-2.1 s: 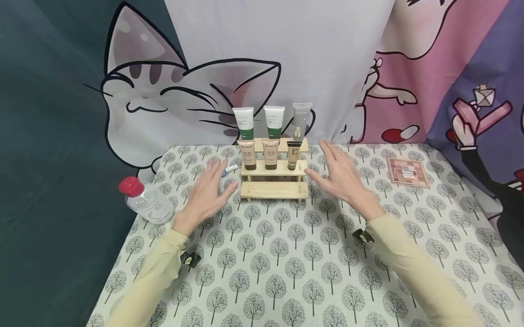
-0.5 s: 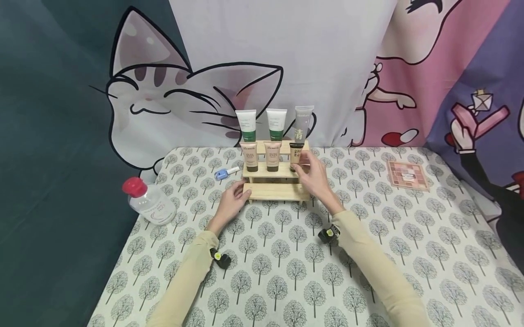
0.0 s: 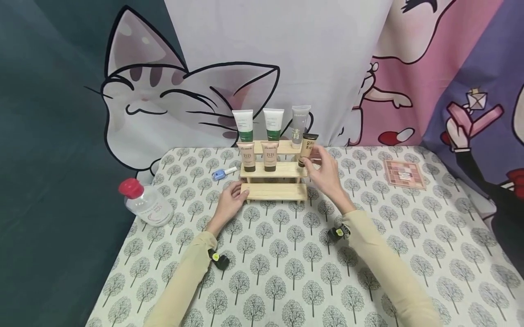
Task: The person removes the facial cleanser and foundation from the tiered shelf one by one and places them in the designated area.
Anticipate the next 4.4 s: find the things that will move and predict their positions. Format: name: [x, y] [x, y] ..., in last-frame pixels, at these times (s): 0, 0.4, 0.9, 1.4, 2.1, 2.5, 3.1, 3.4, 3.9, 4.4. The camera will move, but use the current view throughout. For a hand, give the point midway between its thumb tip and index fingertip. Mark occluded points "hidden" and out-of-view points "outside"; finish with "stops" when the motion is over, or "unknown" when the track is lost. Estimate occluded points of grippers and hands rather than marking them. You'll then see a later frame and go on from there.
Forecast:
small gold and black foundation tube: [307, 150] [318, 150] [326, 166] [322, 179] [318, 186] [318, 188] [319, 193] stops
right hand: [305, 155] [317, 155] [324, 172] [322, 185] [318, 191] [320, 190] [317, 170] [305, 161] [281, 156] [272, 158]

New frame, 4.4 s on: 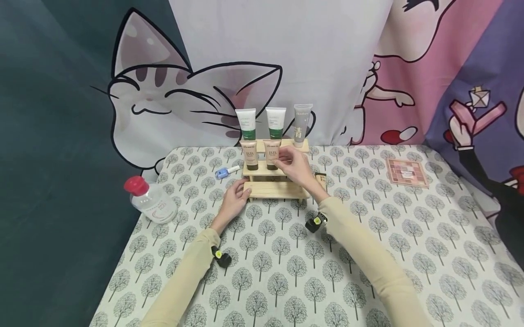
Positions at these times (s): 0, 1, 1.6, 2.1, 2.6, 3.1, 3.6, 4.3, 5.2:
beige BB cream tube: [273, 154] [287, 151] [304, 151] [320, 157] [332, 163] [338, 174] [337, 185] [338, 189] [337, 189]
right hand: [274, 157] [289, 154] [307, 154] [323, 159] [336, 166] [342, 177] [341, 186] [344, 189] [317, 164]

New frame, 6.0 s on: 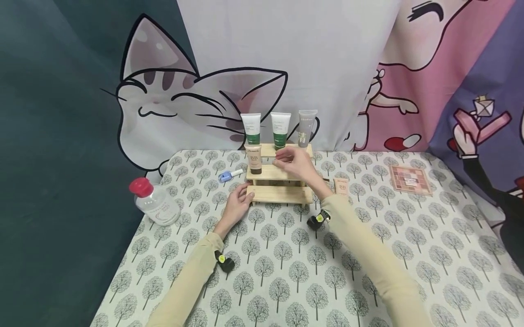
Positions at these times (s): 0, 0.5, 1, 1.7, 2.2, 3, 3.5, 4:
beige BB cream tube: [254, 159] [254, 160] [258, 159] [282, 156] [304, 157] [334, 166] [354, 172] [362, 184]
right hand: [274, 158] [257, 160] [258, 159] [283, 157] [305, 158] [336, 165] [356, 172] [365, 183]

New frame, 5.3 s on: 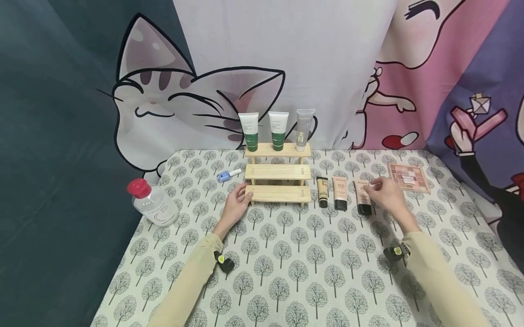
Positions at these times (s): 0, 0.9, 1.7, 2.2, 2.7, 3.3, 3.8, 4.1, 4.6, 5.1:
clear cleanser tube: [304, 128] [304, 128] [304, 128] [308, 128] [327, 123] [324, 141] [321, 156] [321, 160] [321, 163] [321, 165]
right hand: [369, 186] [334, 144] [304, 137] [307, 135] [325, 133] [324, 147] [322, 162] [321, 164] [323, 164] [320, 139]

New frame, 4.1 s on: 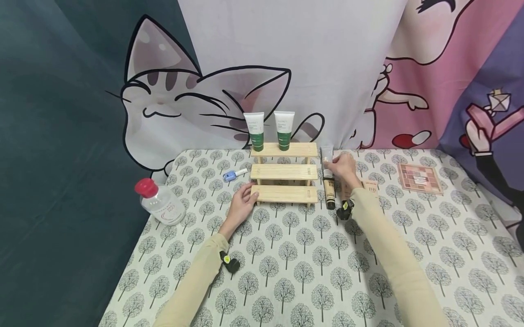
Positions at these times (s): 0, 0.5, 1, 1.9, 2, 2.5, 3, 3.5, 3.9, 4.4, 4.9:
white and green cleanser tube: [284, 130] [284, 130] [284, 130] [284, 130] [284, 130] [284, 130] [290, 129] [303, 124] [317, 124] [341, 133] [348, 146]
right hand: [329, 164] [330, 164] [327, 139] [292, 134] [289, 135] [286, 136] [290, 135] [303, 132] [317, 132] [341, 140] [350, 153]

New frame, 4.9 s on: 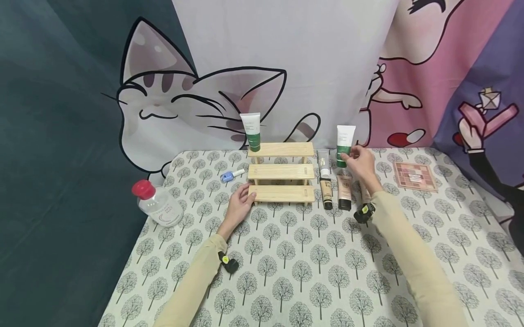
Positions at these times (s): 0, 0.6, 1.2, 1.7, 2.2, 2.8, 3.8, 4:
white and green cleanser tube: [344, 145] [344, 155] [341, 164] stops
right hand: [346, 152] [347, 161] [345, 168] [346, 167] [350, 151] [324, 134] [266, 136] [260, 135]

